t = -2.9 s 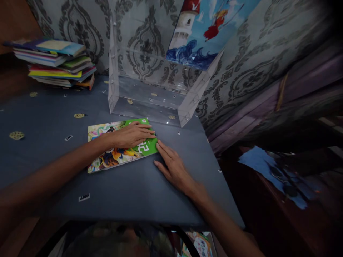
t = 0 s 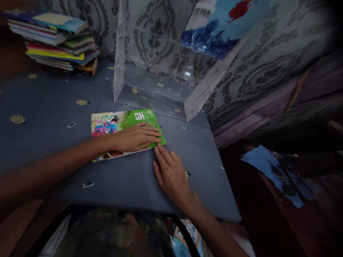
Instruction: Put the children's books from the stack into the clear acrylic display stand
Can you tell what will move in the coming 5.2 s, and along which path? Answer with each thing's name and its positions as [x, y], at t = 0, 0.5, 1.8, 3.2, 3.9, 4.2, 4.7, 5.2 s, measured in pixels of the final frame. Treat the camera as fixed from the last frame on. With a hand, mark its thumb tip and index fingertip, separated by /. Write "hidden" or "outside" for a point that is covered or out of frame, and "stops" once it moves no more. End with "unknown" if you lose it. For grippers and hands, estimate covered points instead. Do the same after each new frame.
left hand: [153, 144]/[162, 142] [152, 145]/[160, 144] [139, 148]/[151, 147] [120, 150]/[132, 147] [111, 152]/[124, 150] [105, 152]/[119, 149] [94, 149]/[108, 147] [89, 148]/[103, 144]
right hand: [155, 161]/[151, 147] [153, 161]/[150, 147] [146, 163]/[141, 149] [134, 166]/[127, 152] [119, 171]/[112, 156] [110, 172]/[101, 158] [97, 174]/[90, 162] [92, 168]/[90, 163]

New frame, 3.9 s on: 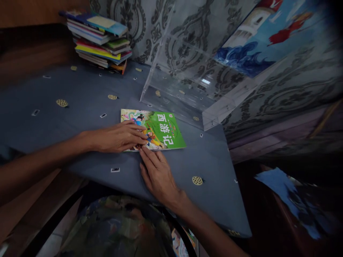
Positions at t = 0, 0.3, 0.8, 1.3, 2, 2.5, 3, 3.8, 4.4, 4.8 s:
green Journey to the West picture book: [152, 130] [152, 130] [152, 130] [152, 130] [152, 130] [152, 130] [152, 130] [155, 134] [159, 145] [155, 140]
left hand: [137, 146]/[148, 146] [131, 144]/[143, 145] [123, 140]/[134, 141] [119, 138]/[131, 137] [115, 143]/[130, 137] [116, 133]/[129, 130] [116, 123]/[127, 121] [124, 125]/[129, 126] [139, 147]/[145, 139] [146, 136]/[146, 122]
right hand: [142, 164]/[137, 149] [134, 163]/[127, 149] [124, 163]/[117, 151] [121, 157]/[118, 152] [124, 156]/[115, 149] [124, 153]/[114, 146] [123, 148]/[117, 140] [127, 165]/[127, 160] [170, 182]/[164, 182] [167, 149]/[168, 137]

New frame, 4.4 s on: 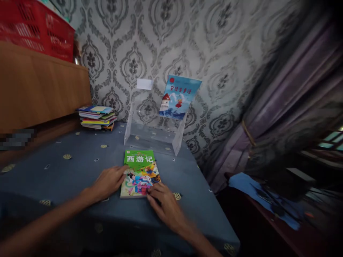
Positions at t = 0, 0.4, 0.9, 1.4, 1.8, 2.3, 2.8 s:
green Journey to the West picture book: [140, 172] [139, 171] [140, 171] [149, 162] [156, 153] [154, 154] [154, 162]
left hand: [124, 175]/[129, 170] [129, 167]/[129, 158] [130, 159]/[131, 159] [145, 148]/[145, 147] [148, 143]/[150, 143] [142, 141]/[147, 146] [144, 142]/[148, 148]
right hand: [148, 195]/[146, 199] [147, 175]/[147, 166] [148, 174]/[149, 163] [164, 157]/[164, 152] [180, 144]/[172, 143] [179, 149]/[172, 152] [178, 148]/[171, 146]

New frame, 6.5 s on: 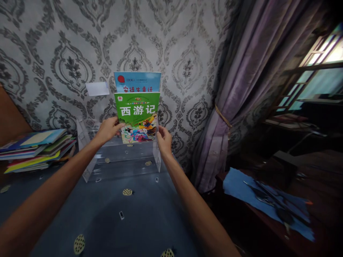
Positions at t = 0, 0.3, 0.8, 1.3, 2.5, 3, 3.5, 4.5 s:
green Journey to the West picture book: [138, 119] [139, 118] [141, 120] [141, 119] [146, 118] stops
right hand: [157, 132]/[156, 127] [157, 133]/[156, 126] [156, 130]/[157, 124] [157, 130]/[157, 123] [101, 188]/[94, 183] [101, 197]/[98, 201] [98, 197]/[91, 201] [97, 197]/[92, 200]

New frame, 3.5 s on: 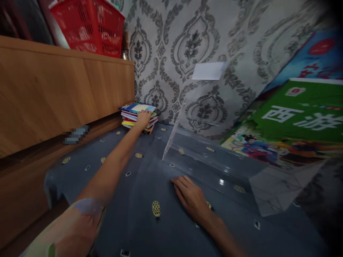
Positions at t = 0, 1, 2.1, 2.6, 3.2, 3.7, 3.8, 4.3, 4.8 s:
blue book with a cream text panel: [139, 109] [139, 110] [137, 114] [135, 121] [129, 146] [128, 152] [128, 153] [127, 156] [127, 174]
left hand: [148, 116]/[150, 114] [142, 120]/[146, 118] [139, 124]/[142, 117] [131, 136]/[139, 126] [116, 160]/[129, 152] [132, 139]/[132, 135] [134, 139]/[133, 134] [135, 143]/[135, 139] [139, 158]/[144, 153]
right hand: [176, 185]/[168, 183] [175, 184]/[168, 182] [173, 184]/[168, 183] [175, 185]/[169, 184] [175, 185]/[169, 184] [174, 185]/[169, 184] [174, 186]/[169, 184] [174, 186]/[169, 184] [181, 184]/[177, 182]

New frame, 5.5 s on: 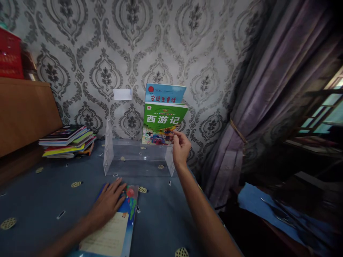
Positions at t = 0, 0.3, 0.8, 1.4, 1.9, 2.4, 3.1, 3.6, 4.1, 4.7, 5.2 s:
blue book with a cream text panel: [110, 225] [111, 218] [111, 218] [111, 218] [111, 218] [111, 218] [106, 229] stops
left hand: [123, 194]/[127, 184] [136, 141]/[137, 132] [140, 126]/[141, 129] [144, 128]/[141, 131] [144, 129]/[141, 133] [144, 131]/[141, 134] [129, 173]/[132, 169] [114, 188]/[116, 187] stops
right hand: [175, 135]/[171, 132] [180, 129]/[177, 125] [176, 130]/[173, 124] [174, 132]/[171, 126] [175, 131]/[171, 127] [180, 129]/[174, 126] [161, 137]/[157, 135] [124, 192]/[122, 188] [130, 194]/[126, 188] [132, 191]/[133, 193] [135, 189]/[136, 194]

